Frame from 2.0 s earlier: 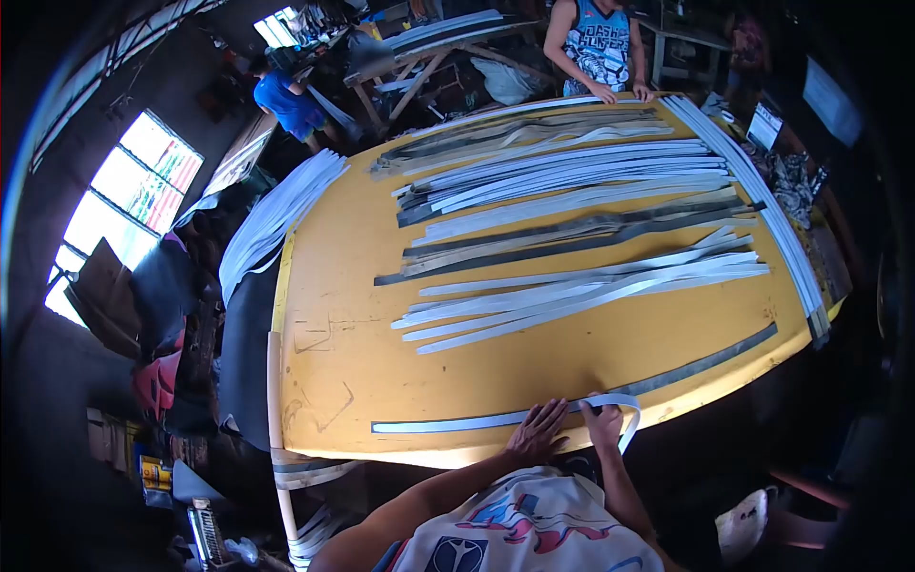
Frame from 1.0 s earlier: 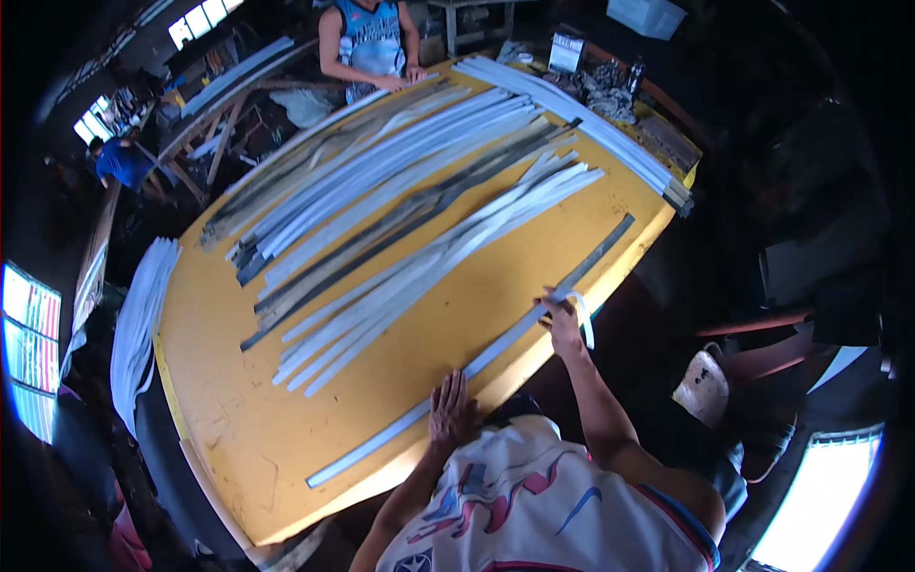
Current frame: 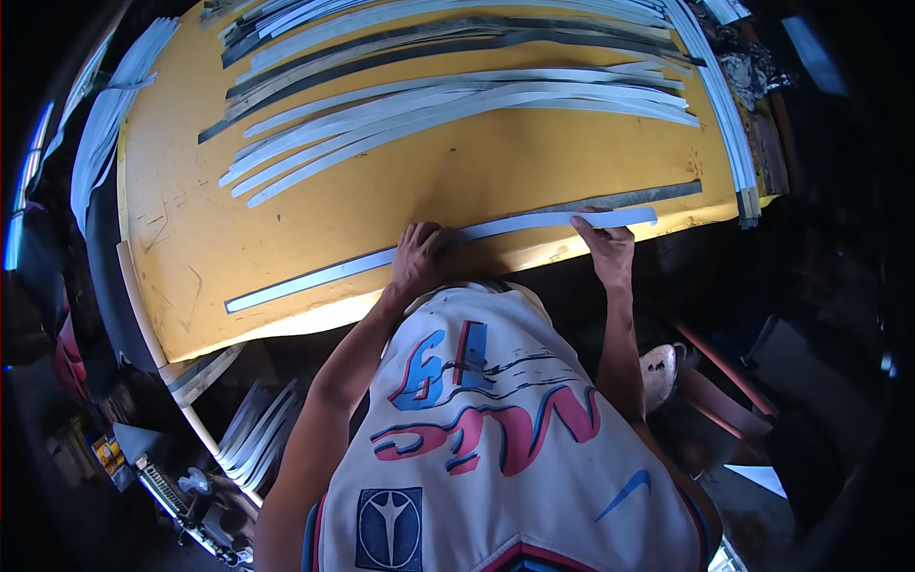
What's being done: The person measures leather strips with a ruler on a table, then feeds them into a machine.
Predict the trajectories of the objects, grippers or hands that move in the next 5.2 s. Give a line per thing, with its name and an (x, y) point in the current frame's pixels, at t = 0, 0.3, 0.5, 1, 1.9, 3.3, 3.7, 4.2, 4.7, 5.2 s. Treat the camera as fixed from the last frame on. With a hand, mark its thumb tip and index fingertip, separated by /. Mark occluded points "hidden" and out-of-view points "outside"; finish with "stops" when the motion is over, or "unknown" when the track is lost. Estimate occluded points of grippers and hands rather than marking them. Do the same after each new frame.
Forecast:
white leather strip: (460, 235) (462, 234) (462, 234) (483, 229) (506, 224) (520, 221) (523, 220) (524, 220) (482, 231) (484, 229)
left hand: (453, 253)/(450, 231) (453, 251)/(450, 232) (453, 251)/(449, 232) (473, 245)/(471, 224) (497, 241)/(497, 217) (512, 233)/(509, 218) (512, 233)/(511, 218) (511, 232)/(510, 216) (542, 222)/(538, 204) (546, 223)/(544, 210)

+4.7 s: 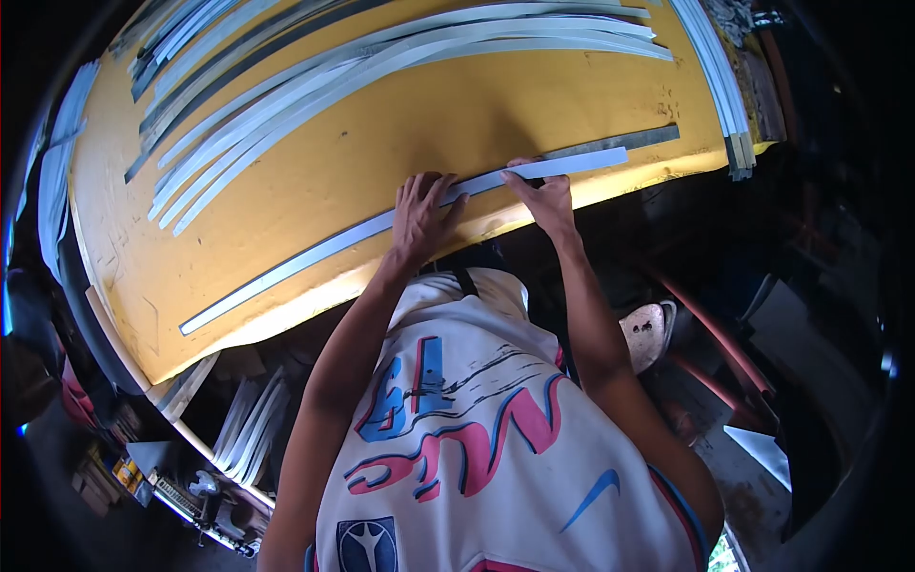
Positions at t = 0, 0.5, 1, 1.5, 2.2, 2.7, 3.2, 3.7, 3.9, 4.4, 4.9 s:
white leather strip: (389, 220) (388, 220) (388, 219) (389, 219) (366, 229) (391, 217) (418, 208) (422, 205) (425, 204) (421, 207) (416, 209)
left hand: (459, 199)/(450, 178) (464, 198)/(459, 184) (464, 199)/(459, 185) (465, 199)/(459, 179) (340, 277)/(307, 248) (404, 254)/(370, 223) (405, 232)/(399, 226) (408, 225)/(403, 229) (406, 223)/(396, 227) (404, 225)/(393, 230) (400, 277)/(400, 281)

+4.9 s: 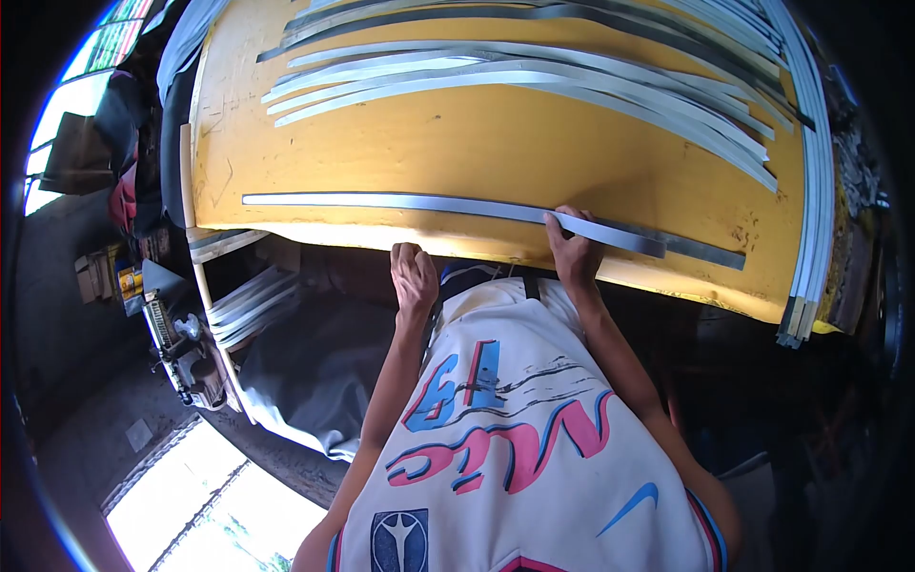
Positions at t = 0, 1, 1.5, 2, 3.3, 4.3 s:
white leather strip: (460, 206) (415, 202) (409, 202) (429, 204) (456, 206) (439, 203)
left hand: (424, 254)/(421, 256) (459, 217)/(451, 209) (451, 216)/(442, 215) (431, 277)/(428, 284) (532, 252)/(528, 202) unknown
right hand: (550, 216)/(558, 216) (549, 213)/(557, 213) (550, 213)/(559, 212) (550, 216)/(559, 215) (628, 219)/(629, 212) (669, 216)/(663, 207)

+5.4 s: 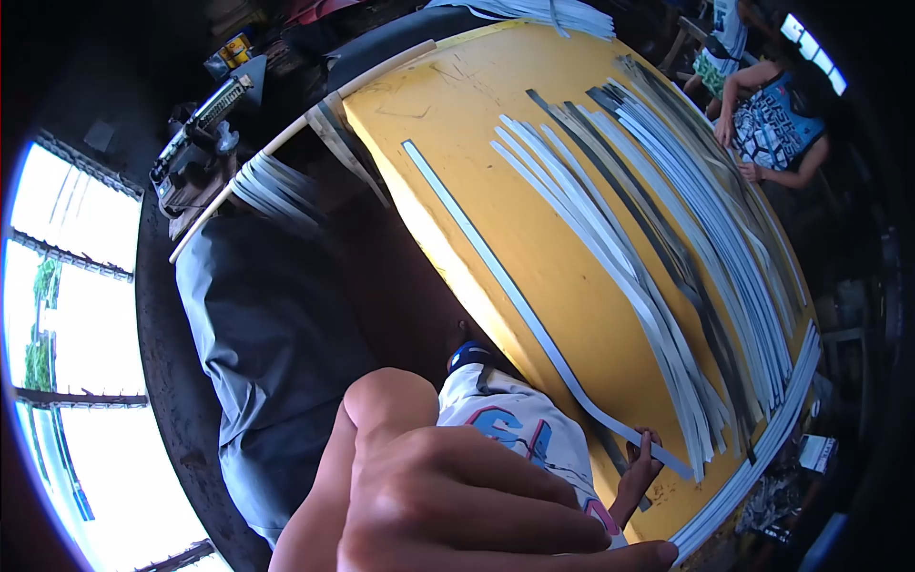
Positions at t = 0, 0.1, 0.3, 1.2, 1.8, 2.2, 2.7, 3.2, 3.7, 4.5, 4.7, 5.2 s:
white leather strip: (529, 317) (533, 323) (532, 323) (548, 344) (567, 360) (562, 357) (564, 360) (578, 386) stops
left hand: outside outside outside (614, 462)/(600, 460) (585, 400)/(596, 393) (582, 405)/(592, 397) (585, 404)/(593, 399) (585, 406)/(594, 400) (583, 405)/(593, 400) (578, 435)/(606, 434) stops
right hand: (648, 434)/(646, 429) (646, 437)/(644, 432) (644, 440)/(642, 434) (639, 450)/(638, 445) (632, 459)/(630, 457) (625, 461)/(627, 463) (625, 460)/(624, 461) (623, 458)/(622, 460) (621, 457)/(623, 460) (633, 482)/(637, 484) stops

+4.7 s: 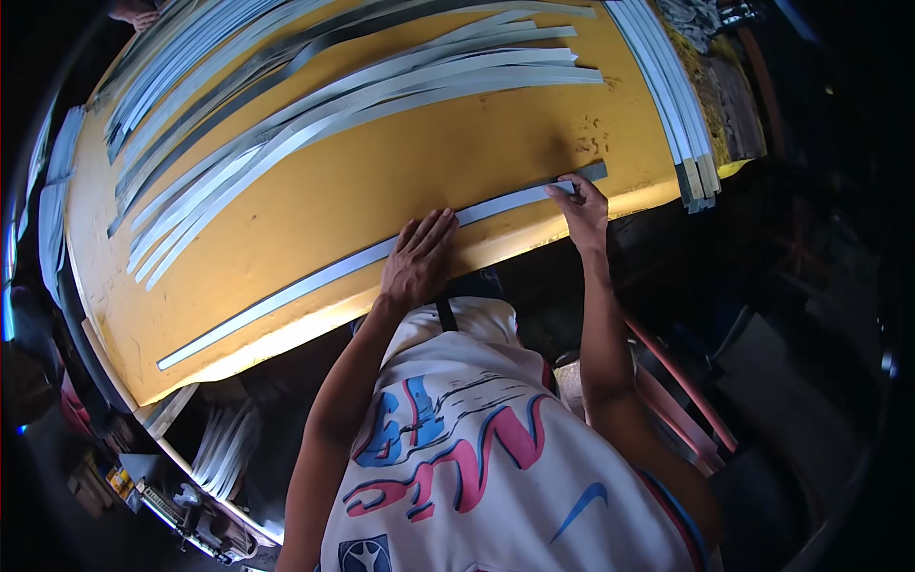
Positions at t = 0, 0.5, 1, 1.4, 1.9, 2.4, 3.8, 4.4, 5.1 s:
white leather strip: (380, 250) (382, 249) (383, 249) (385, 249) (398, 244) (412, 238) (423, 233) (423, 233) (412, 238)
left hand: (444, 258)/(454, 221) (446, 257)/(456, 221) (449, 253)/(457, 220) (502, 246)/(503, 204) (511, 244)/(515, 201) (512, 242)/(518, 201) (527, 241)/(532, 198) stops
right hand: (550, 190)/(558, 181) (547, 187)/(554, 179) (547, 187)/(556, 180) (547, 186)/(555, 178) (561, 183)/(571, 175) (569, 185)/(576, 176) (568, 185)/(569, 178) (580, 197)/(578, 176) (562, 195)/(575, 172)

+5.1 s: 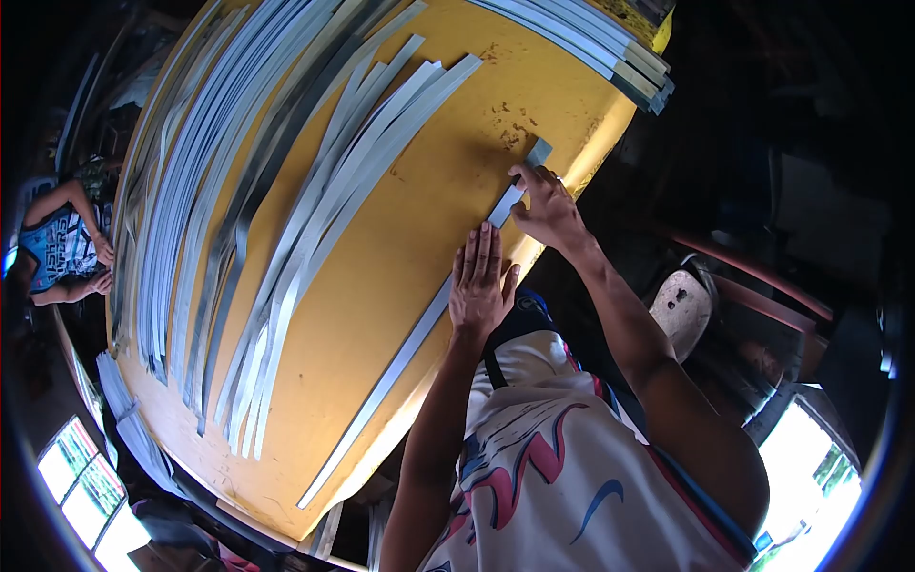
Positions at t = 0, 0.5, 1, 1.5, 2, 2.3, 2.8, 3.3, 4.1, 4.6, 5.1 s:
white leather strip: (417, 335) (414, 338) (412, 343) (406, 351) (402, 353) (385, 384) (443, 292) (358, 428) (394, 339) (401, 323) (403, 320)
dark gray leather strip: (539, 152) (539, 152) (539, 152) (540, 151) (507, 153) (531, 164) (507, 152) (503, 161) (513, 137) stops
left hand: (516, 267)/(495, 228) (516, 268)/(493, 229) (513, 269)/(489, 230) (511, 268)/(489, 232) (505, 265)/(488, 232) (500, 180)/(497, 192) (504, 170)/(492, 185) (477, 158)/(463, 156) (467, 228)/(452, 217) stops
right hand: (520, 205)/(517, 174) (511, 211)/(516, 175) (514, 202)/(516, 163) (513, 200)/(505, 179) (511, 207)/(504, 193) (511, 219)/(513, 201) (477, 313)/(471, 304) (495, 234)/(492, 228) (485, 181)/(484, 165) (485, 179)/(486, 162) unknown

